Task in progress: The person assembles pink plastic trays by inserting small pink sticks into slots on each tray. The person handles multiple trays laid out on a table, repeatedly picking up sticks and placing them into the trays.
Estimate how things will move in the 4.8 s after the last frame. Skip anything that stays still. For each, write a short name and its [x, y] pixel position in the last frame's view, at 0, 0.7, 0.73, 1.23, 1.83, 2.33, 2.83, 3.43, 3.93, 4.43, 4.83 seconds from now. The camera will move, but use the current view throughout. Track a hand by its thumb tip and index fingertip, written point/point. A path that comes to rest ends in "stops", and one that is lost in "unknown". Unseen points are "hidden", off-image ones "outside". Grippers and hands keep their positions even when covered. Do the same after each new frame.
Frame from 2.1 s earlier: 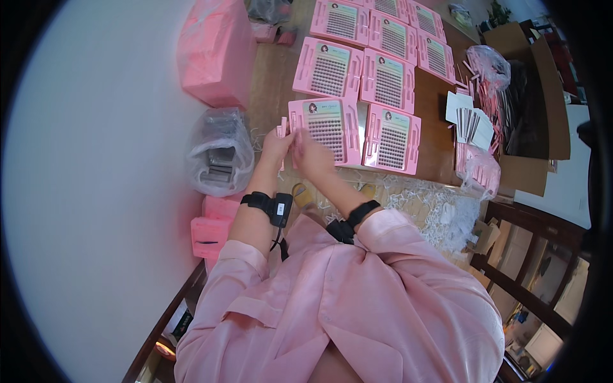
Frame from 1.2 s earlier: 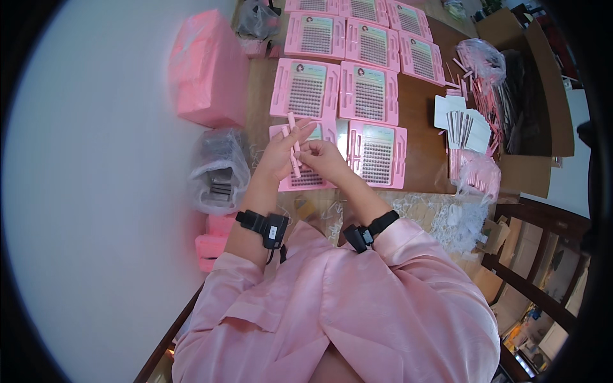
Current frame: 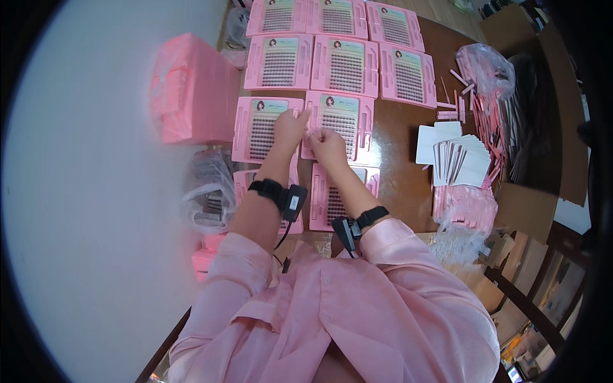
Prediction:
bunch of pink sticks: hidden hidden hidden hidden hidden hidden [466, 196] [462, 239] [312, 235] [244, 213] [219, 173]
left hand: [308, 110]/[301, 119] [229, 126]/[239, 126] [232, 125]/[241, 125] [248, 126]/[250, 125] [232, 138]/[237, 137] [248, 221]/[253, 219] [261, 238]/[264, 232] [445, 241]/[443, 225] [322, 233]/[330, 220] [249, 208]/[261, 194] [225, 167]/[234, 157]
right hand: [306, 137]/[310, 144] [242, 141]/[250, 144] [242, 140]/[250, 143] [247, 141]/[253, 147] [451, 226]/[453, 227] [460, 194]/[464, 191] [464, 201]/[469, 195] [457, 257]/[456, 239] [316, 253]/[309, 242] [260, 231]/[265, 222] [315, 158]/[322, 153]

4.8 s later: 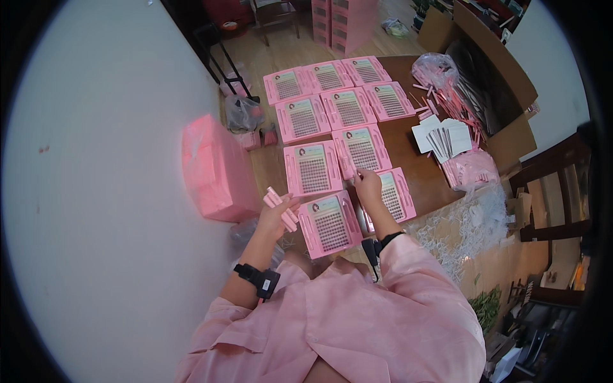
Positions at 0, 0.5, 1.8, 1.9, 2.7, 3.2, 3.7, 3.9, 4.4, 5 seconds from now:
bunch of pink sticks: [282, 209] [272, 174] [297, 70] [301, 73] [283, 72] [257, 97] [262, 98] [264, 101] [263, 96] [278, 67]
left hand: [289, 199]/[291, 194] [277, 163]/[285, 166] [300, 72]/[304, 74] [303, 73]/[307, 76] [289, 67]/[296, 71] [267, 90]/[266, 93] [271, 98]/[267, 101] [272, 101]/[268, 105] [270, 97]/[266, 101] [283, 60]/[292, 65]
right hand: [354, 175]/[357, 171] [363, 212]/[365, 209] [314, 100]/[316, 98] [315, 94]/[317, 92] [285, 81]/[289, 82] [268, 102]/[274, 96] [269, 103]/[273, 96] [269, 102]/[273, 97] [300, 94]/[305, 86] [282, 78]/[284, 81]

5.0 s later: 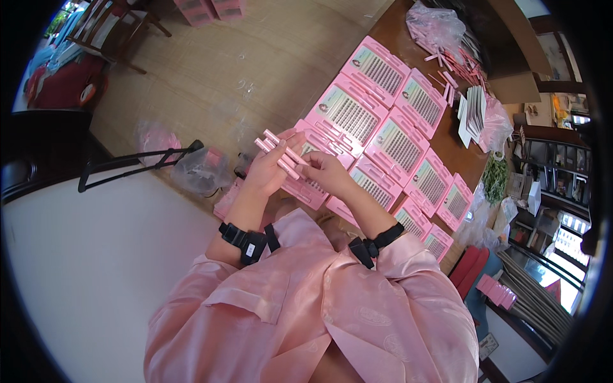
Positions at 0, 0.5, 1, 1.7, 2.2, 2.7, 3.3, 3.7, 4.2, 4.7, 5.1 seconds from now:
bunch of pink sticks: [281, 154] [334, 109] [342, 70] [375, 83] hidden hidden [397, 139] [383, 166] [380, 165] hidden hidden
left hand: [282, 141]/[293, 132] [343, 96]/[347, 94] [351, 78]/[337, 74] [387, 68]/[393, 70] [398, 109]/[398, 103] [393, 120]/[397, 112] [409, 124]/[412, 121] [367, 153]/[359, 134] [370, 186]/[378, 161] [364, 190]/[376, 164] [363, 192]/[375, 166]
right hand: [302, 167]/[302, 165] [351, 124]/[351, 111] [374, 92]/[374, 91] [398, 99]/[397, 95] [422, 128]/[421, 127] [416, 124]/[418, 128] [399, 153]/[395, 146] [394, 177]/[394, 172] [391, 172]/[394, 171] [440, 98]/[446, 104] [443, 97]/[446, 102]

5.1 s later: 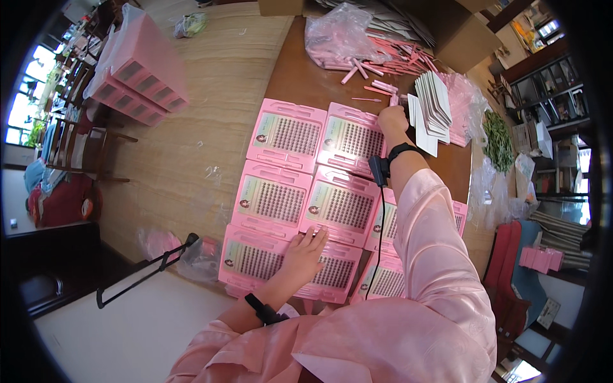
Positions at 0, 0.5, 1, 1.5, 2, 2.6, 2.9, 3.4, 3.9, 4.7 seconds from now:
few pink sticks: [394, 102] [343, 133] [276, 226] [261, 200] [267, 161] [287, 124] [286, 124] [286, 122] [321, 136] hidden
pink stick: [350, 75] [350, 75] [350, 75] [350, 75] [350, 75] [350, 75] [350, 75] [348, 85] [337, 131] [350, 157]
left hand: [322, 265]/[325, 235] [326, 233]/[323, 212] [294, 220]/[305, 210] [281, 191]/[284, 193] [277, 159]/[276, 164] [289, 129]/[283, 121] [288, 128]/[282, 120] [288, 125]/[284, 114] [334, 140]/[336, 141] [337, 181]/[335, 173]
right hand: [388, 110]/[396, 112] [348, 146]/[352, 150] [308, 208]/[319, 209] [286, 204]/[289, 193] [312, 139]/[314, 138] [304, 112]/[306, 111] [322, 98]/[326, 95] [353, 90]/[355, 89] [341, 129]/[340, 132] [365, 157]/[364, 154]

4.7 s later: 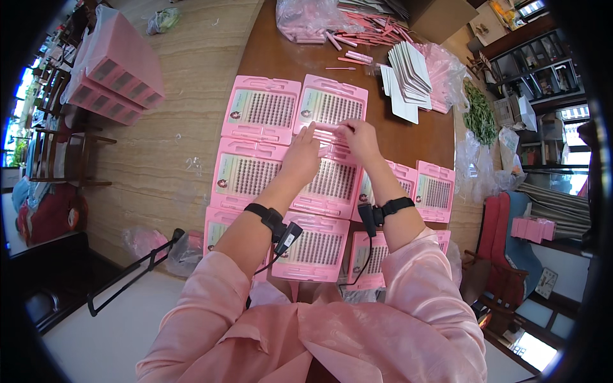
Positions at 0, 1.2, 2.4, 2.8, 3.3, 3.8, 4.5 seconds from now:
handful of pink sticks: [358, 57] [360, 60] [291, 153] [260, 234] [238, 226] [250, 170] [245, 164]
left hand: [316, 152]/[314, 144] [314, 156]/[313, 142] [305, 160]/[310, 157] [270, 223]/[278, 217] [245, 223]/[251, 220] [245, 176]/[245, 168] [253, 155]/[265, 154]
right hand: [343, 126]/[343, 123] [351, 60]/[354, 57] [297, 141]/[299, 134] [271, 236]/[271, 226] [264, 219]/[263, 212] [268, 151]/[265, 145] [269, 161]/[271, 153]

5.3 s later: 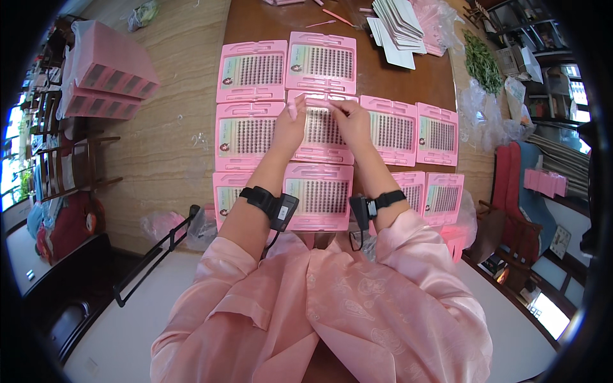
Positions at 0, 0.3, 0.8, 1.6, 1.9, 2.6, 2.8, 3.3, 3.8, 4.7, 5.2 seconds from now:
handful of pink sticks: [292, 110] [312, 121] [294, 122] hidden hidden [234, 195] [219, 176] [237, 185] [261, 197] [316, 168] hidden
left hand: [305, 109]/[307, 103] [309, 123]/[311, 111] [303, 112]/[312, 105] [241, 194]/[229, 173] [244, 199]/[237, 175] [233, 182]/[236, 169] [241, 193]/[226, 174] [248, 198]/[242, 176] [249, 183]/[253, 159] [306, 192]/[301, 166] [307, 195]/[313, 168]
right hand: [332, 109]/[331, 103] [328, 105]/[326, 100] [321, 132]/[317, 127] [262, 180]/[261, 176] [260, 180]/[258, 175] [248, 187]/[243, 176] [259, 181]/[254, 173] [257, 178]/[256, 174] [274, 197]/[268, 199] [330, 170]/[329, 167] [394, 218]/[392, 201]

